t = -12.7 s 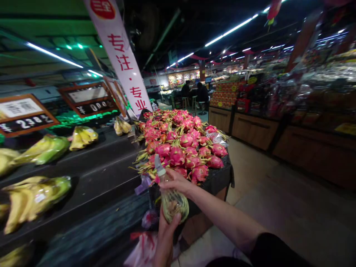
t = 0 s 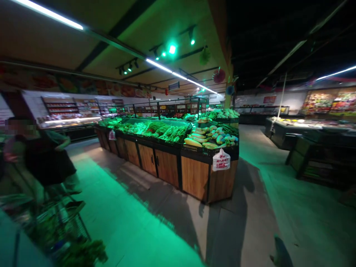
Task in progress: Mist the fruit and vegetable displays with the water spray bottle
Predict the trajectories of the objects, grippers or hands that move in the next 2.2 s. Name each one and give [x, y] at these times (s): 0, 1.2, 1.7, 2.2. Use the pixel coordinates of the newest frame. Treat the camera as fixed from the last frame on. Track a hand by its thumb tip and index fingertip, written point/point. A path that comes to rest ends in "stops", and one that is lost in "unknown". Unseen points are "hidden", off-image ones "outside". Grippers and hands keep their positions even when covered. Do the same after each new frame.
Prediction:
clear plastic spray bottle: hidden [195, 150] [186, 142] [191, 144]

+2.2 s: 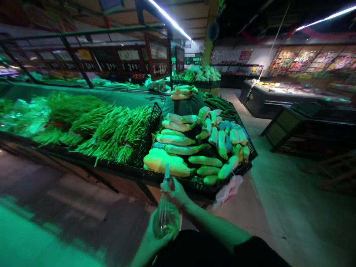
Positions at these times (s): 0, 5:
clear plastic spray bottle: [166, 211] [82, 163]
left hand: [172, 229]/[164, 208] [66, 171]/[88, 162]
right hand: [159, 187]/[164, 185] [90, 150]/[100, 150]

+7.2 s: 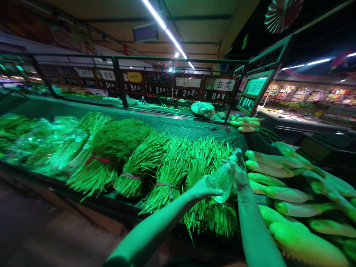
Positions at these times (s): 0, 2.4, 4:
clear plastic spray bottle: [223, 179] [21, 242] [50, 184]
left hand: [225, 193]/[220, 183] [4, 263]/[32, 244] [43, 195]/[57, 188]
right hand: [228, 159]/[227, 158] [10, 216]/[32, 208] [38, 164]/[49, 162]

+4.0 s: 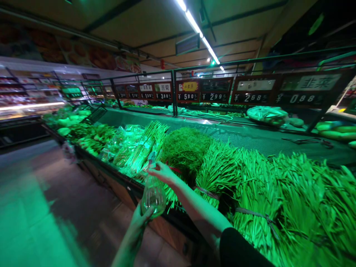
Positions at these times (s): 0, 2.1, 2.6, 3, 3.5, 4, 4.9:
clear plastic spray bottle: [153, 191] [110, 220] [114, 207] [101, 201] [100, 190] [126, 181] [100, 167]
left hand: [154, 204]/[151, 193] [96, 244]/[116, 216] [98, 223]/[119, 206] [94, 206]/[102, 202] [96, 196]/[102, 193] [113, 193]/[128, 181] [96, 174]/[103, 169]
right hand: [146, 171]/[150, 169] [120, 196]/[132, 190] [123, 185]/[131, 187] unknown

